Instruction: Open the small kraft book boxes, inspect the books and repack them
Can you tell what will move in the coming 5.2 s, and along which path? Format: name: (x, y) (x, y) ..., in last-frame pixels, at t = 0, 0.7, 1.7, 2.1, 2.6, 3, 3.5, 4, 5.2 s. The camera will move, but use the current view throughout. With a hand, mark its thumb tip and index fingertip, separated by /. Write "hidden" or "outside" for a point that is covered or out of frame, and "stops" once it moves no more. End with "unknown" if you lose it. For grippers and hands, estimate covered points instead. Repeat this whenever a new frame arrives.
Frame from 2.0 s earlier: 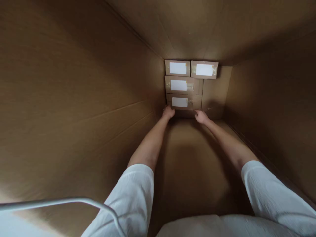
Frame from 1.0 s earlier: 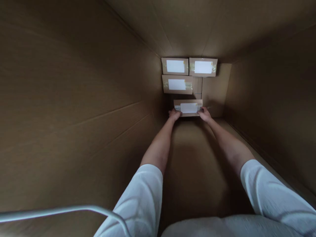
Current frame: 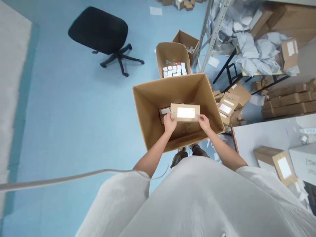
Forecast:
small kraft box with white label: (185, 113) (254, 135) (293, 180) (293, 181) (273, 169) stops
left hand: (174, 121)/(172, 113) (214, 115)/(219, 106) (247, 152)/(253, 150) (238, 143)/(243, 141) (196, 126)/(198, 122) (177, 126)/(176, 121) (169, 127)/(167, 124) stops
right hand: (196, 118)/(196, 117) (242, 134)/(242, 130) (258, 174)/(259, 171) (250, 159)/(251, 155) (213, 132)/(212, 127) (192, 124)/(190, 120) (181, 122)/(179, 121) (177, 125)/(176, 125) (177, 125)/(176, 120)

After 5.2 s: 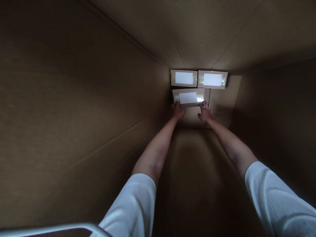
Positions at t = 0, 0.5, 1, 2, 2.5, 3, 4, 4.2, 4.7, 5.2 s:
small kraft box with white label: (189, 98) (190, 108) (208, 106) hidden outside outside outside outside outside outside
left hand: (183, 110)/(181, 104) (186, 116)/(183, 112) (194, 117)/(188, 107) unknown
right hand: (197, 114)/(198, 104) (203, 113)/(204, 109) (229, 116)/(231, 106) outside outside outside outside outside outside outside

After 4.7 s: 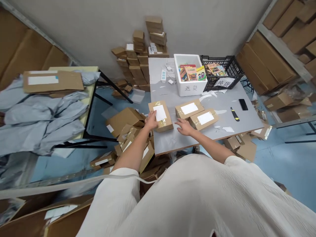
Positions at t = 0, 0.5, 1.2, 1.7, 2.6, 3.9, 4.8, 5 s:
small kraft box with white label: (160, 115) (161, 114) (160, 114) (158, 114) (165, 113) (156, 113) stops
small kraft box with white label: (189, 109) (189, 110) (185, 109) (180, 108) (184, 107) (177, 106) (175, 109) (175, 109)
left hand: (164, 119)/(158, 111) (169, 116)/(169, 109) (181, 117)/(177, 111) (168, 123)/(158, 116) (157, 123)/(153, 116) (165, 126)/(162, 118) (197, 126)/(197, 119) (202, 127)/(201, 117)
right hand: (177, 128)/(174, 123) (188, 121)/(186, 115) (188, 116)/(185, 110) (176, 121)/(174, 112) (188, 120)/(180, 112) (174, 118)/(171, 113) (208, 114)/(205, 113) (211, 114)/(209, 112)

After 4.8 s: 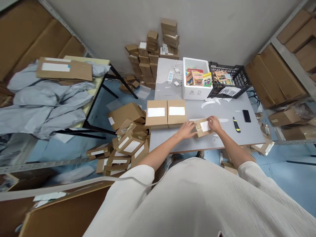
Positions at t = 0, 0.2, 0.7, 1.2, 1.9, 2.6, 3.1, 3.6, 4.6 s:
small kraft box with white label: (203, 127) (206, 125) (208, 114) (200, 112) (196, 110) (211, 114) (226, 119) (229, 120) (230, 118)
left hand: (195, 133)/(197, 125) (201, 134)/(201, 124) (199, 124)/(197, 117) (195, 126)/(197, 119) (193, 124)/(196, 119) (198, 122)/(202, 116) (212, 122)/(210, 115) (217, 123)/(209, 114) (214, 117)/(210, 116)
right hand: (209, 122)/(206, 120) (212, 121)/(210, 120) (209, 112)/(208, 111) (204, 118)/(201, 116) (196, 109)/(195, 103) (217, 113)/(217, 113) (229, 121)/(228, 121) unknown

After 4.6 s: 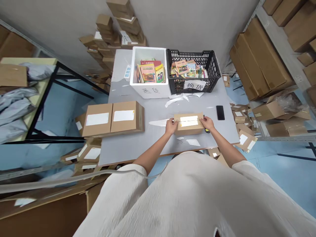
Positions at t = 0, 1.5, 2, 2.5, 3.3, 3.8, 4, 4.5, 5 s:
small kraft box with white label: (189, 123) (187, 122) (187, 121) (189, 116) (180, 115) (174, 114) (168, 115) (185, 113) (181, 112)
left hand: (177, 120)/(174, 119) (175, 124)/(172, 121) (178, 120)/(172, 112) (177, 117)/(174, 115) (179, 116)/(178, 111) (167, 119)/(168, 112) (160, 119)/(162, 114) (175, 118)/(178, 112) (189, 119)/(188, 113)
right hand: (200, 118)/(201, 119) (198, 121)/(199, 121) (197, 119)/(200, 111) (201, 116)/(201, 117) (193, 112)/(191, 111) (180, 117)/(185, 112) (176, 116)/(180, 110) (191, 115)/(195, 108) (195, 112)/(194, 112)

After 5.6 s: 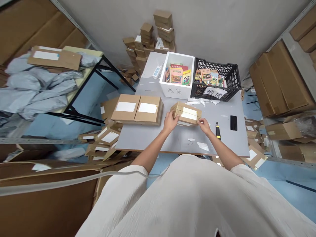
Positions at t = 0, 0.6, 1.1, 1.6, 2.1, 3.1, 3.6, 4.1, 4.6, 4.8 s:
small kraft box with white label: (187, 114) (202, 123) stops
black and yellow utility knife: (218, 131) (218, 131) (218, 129) (219, 129) (230, 123) (201, 121) (201, 120) (221, 122) (228, 122) (228, 123)
left hand: (178, 116)/(176, 111) (190, 126)/(188, 122) (194, 133)/(197, 128) (193, 134)/(196, 128) (194, 133)/(197, 128) (193, 134)/(197, 126) (194, 130)/(197, 123) (195, 129)/(196, 123) (202, 128)/(204, 123) (206, 129)/(208, 124)
right hand: (197, 120)/(199, 121) (217, 127)/(218, 127) (216, 133)/(219, 130) (215, 133)/(217, 130) (225, 120)/(225, 123) (200, 122)/(200, 122) (202, 122)/(202, 122) (220, 123)/(219, 123) (227, 124)/(226, 124) (226, 125)/(225, 124)

